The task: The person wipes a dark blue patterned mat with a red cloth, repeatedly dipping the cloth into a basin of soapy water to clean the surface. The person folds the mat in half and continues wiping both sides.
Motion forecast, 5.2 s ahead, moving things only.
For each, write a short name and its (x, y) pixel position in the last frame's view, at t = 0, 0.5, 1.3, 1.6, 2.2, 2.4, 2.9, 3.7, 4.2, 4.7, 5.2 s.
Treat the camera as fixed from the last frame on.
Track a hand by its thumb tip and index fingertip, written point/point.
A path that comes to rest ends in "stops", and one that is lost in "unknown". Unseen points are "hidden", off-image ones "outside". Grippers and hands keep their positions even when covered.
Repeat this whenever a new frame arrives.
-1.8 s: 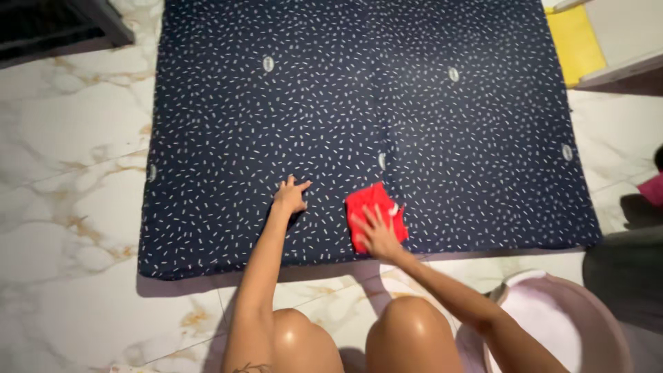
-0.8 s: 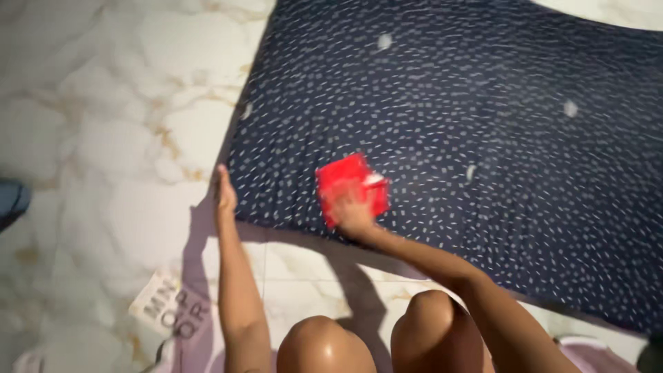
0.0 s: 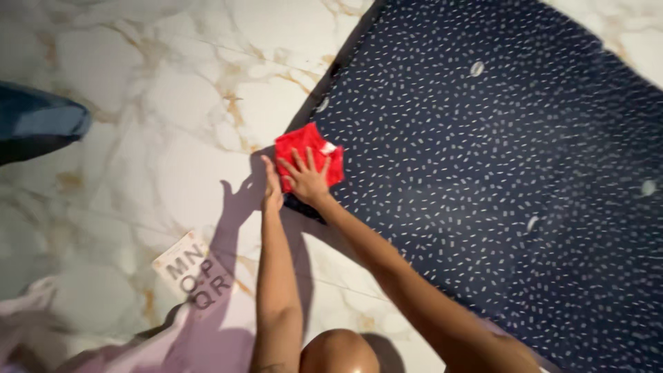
red cloth: (309, 156) (541, 244) (491, 194) (533, 238) (335, 136) (356, 99) (312, 143) (399, 189) (365, 107) (410, 92) (406, 108)
left hand: (266, 157)/(273, 160) (330, 180)/(307, 156) (341, 182)/(311, 153) (343, 186)/(308, 157) (337, 182)/(310, 156) (331, 177)/(303, 152) (282, 129)/(275, 125) (308, 176)/(303, 151) (301, 106)/(286, 101) (306, 112)/(287, 94) (316, 117)/(276, 93)
right hand: (287, 181)/(284, 161) (503, 219)/(526, 205) (455, 192)/(472, 173) (515, 204)/(541, 203) (316, 155)/(314, 141) (331, 116)/(333, 102) (296, 181)/(291, 157) (371, 208)/(375, 184) (331, 125)/(339, 99) (378, 111)/(389, 89) (378, 109)/(396, 93)

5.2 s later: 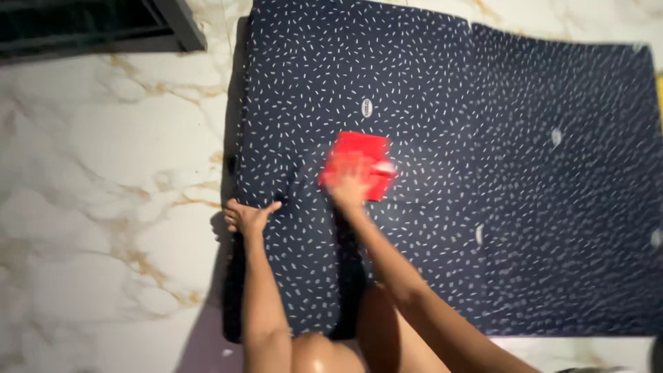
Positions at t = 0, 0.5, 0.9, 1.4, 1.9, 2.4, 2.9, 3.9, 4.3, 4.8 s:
red cloth: (358, 166) (459, 196) (317, 125) (331, 94) (381, 133) (466, 178) (421, 102) (420, 66) (269, 123) (254, 75)
left hand: (280, 207)/(233, 202) (278, 212)/(233, 178) (278, 207)/(237, 172) (278, 207)/(241, 168) (280, 204)/(240, 167) (279, 200)/(232, 167) (283, 185)/(232, 153) (281, 191)/(228, 159) (297, 184)/(262, 171) (292, 190)/(257, 185)
right hand: (333, 178)/(343, 157) (430, 195)/(448, 175) (290, 145)/(296, 119) (312, 118)/(315, 96) (360, 139)/(375, 120) (430, 179)/(447, 158) (383, 104)/(402, 88) (388, 66)/(404, 54) (258, 150)/(253, 130) (233, 101)/(229, 74)

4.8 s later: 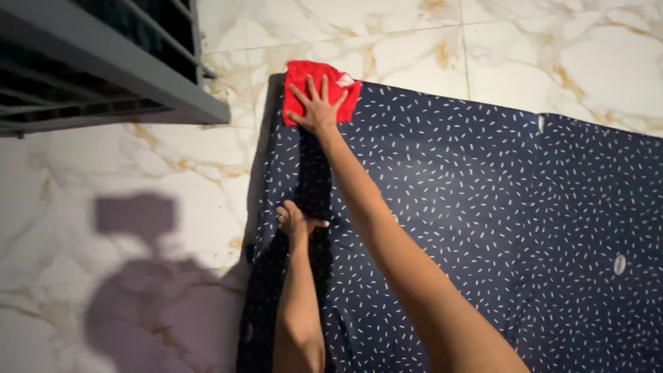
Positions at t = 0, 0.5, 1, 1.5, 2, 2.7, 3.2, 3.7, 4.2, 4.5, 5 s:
red cloth: (319, 93) (541, 146) (381, 149) (510, 247) (515, 122) (508, 210) (367, 235) (482, 344) (384, 337) outside outside
dark blue patterned mat: (508, 269) (508, 269) (508, 269) (508, 269) (508, 269) (508, 269) (508, 269) (508, 269) (508, 269) (508, 269) (487, 316)
left hand: (325, 224)/(290, 207) (323, 227)/(286, 208) (324, 224)/(290, 202) (327, 225)/(292, 203) (326, 217)/(288, 198) (322, 202)/(289, 178) (295, 287)/(257, 251) (299, 292)/(258, 250) (295, 288)/(259, 243) (267, 290)/(244, 265) (199, 338)/(214, 337)
right hand: (289, 116)/(293, 86) (478, 130)/(504, 112) (355, 171)/(363, 143) (480, 230)/(508, 220) (474, 109)/(495, 94) (470, 209)/(490, 191) (337, 240)/(353, 220) (434, 316)/(463, 301) (355, 361)/(364, 330) outside outside/(402, 369)

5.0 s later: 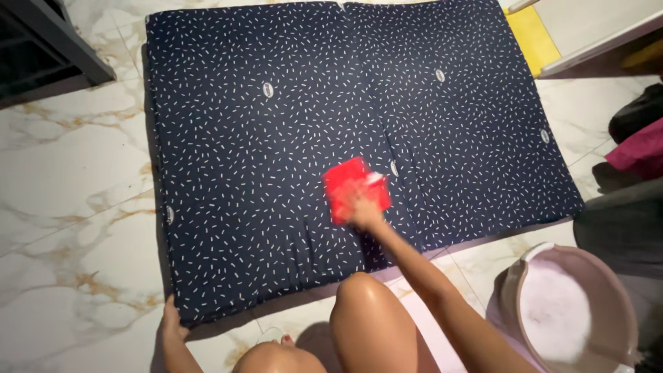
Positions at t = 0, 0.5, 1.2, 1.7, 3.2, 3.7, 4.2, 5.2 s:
red cloth: (356, 190) (395, 237) (326, 219) (410, 258) (537, 296) (535, 288) (485, 259) (562, 333)
dark blue patterned mat: (368, 130) (369, 141) (349, 147) (415, 125) (430, 137) (431, 144) (431, 144) (428, 131)
left hand: (172, 290)/(188, 289) (152, 296)/(168, 288) (71, 165)/(89, 142) outside/(635, 157) (354, 204)/(355, 216) (356, 206)/(362, 213) (355, 203)/(359, 210) (549, 304)/(550, 301)
right hand: (340, 220)/(339, 195) (371, 247)/(378, 224) (302, 228)/(303, 209) (434, 234)/(412, 228) (529, 289)/(539, 291) (511, 268)/(532, 273) (457, 249)/(477, 239) (544, 324)/(569, 314)

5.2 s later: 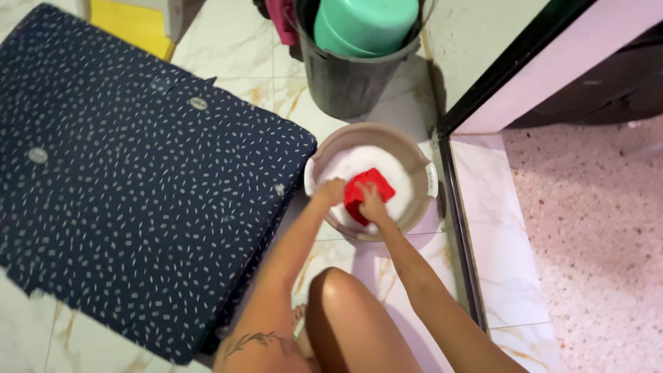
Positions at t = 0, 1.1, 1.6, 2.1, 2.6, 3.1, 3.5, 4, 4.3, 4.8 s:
red cloth: (368, 193) (365, 188) (361, 197) (345, 185) (362, 197) (366, 186) (366, 184) (350, 197) (344, 201) (335, 196)
dark blue patterned mat: (135, 186) (135, 186) (135, 186) (135, 186) (135, 186) (135, 186) (135, 186) (135, 186) (135, 186) (112, 179)
left hand: (343, 189)/(343, 184) (343, 174)/(341, 167) (350, 191)/(349, 188) (356, 173)/(364, 179) (361, 193)/(354, 184) (363, 171)/(368, 174) (367, 181)/(368, 183) (342, 192)/(345, 180) (326, 154)/(324, 144) (272, 135)/(275, 127)
right hand: (357, 200)/(357, 178) (385, 178)/(393, 173) (376, 188)/(383, 179) (345, 180)/(347, 179) (368, 199)/(370, 187) (368, 178)/(363, 177) (363, 186)/(368, 183) (361, 199)/(368, 194) (363, 198)/(360, 185) (335, 201)/(335, 196)

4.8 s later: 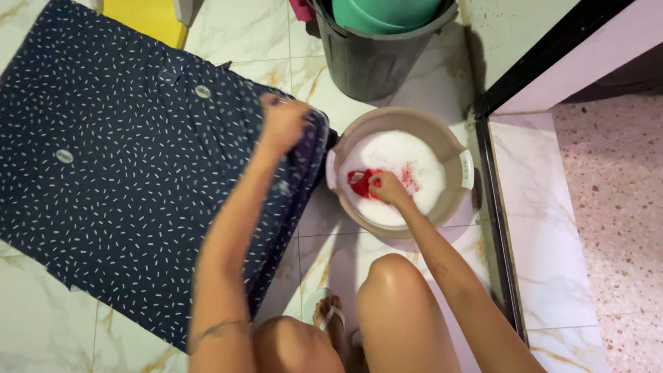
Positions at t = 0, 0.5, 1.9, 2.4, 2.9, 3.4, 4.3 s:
red cloth: (369, 182) (382, 188) (387, 177) (389, 184) (403, 158) (401, 164) (423, 143)
dark blue patterned mat: (150, 171) (144, 188) (191, 164) stops
left hand: (304, 121)/(307, 113) (185, 95)/(177, 84) (388, 167)/(394, 168) (370, 175)/(363, 166) (389, 163)/(388, 153) (386, 151)/(385, 156) (447, 138)/(436, 131)
right hand: (369, 188)/(369, 182) (373, 202)/(375, 191) (385, 174)/(389, 169) (405, 175)/(417, 169) (421, 147)/(420, 148) (400, 149)/(407, 145) (437, 140)/(417, 132)

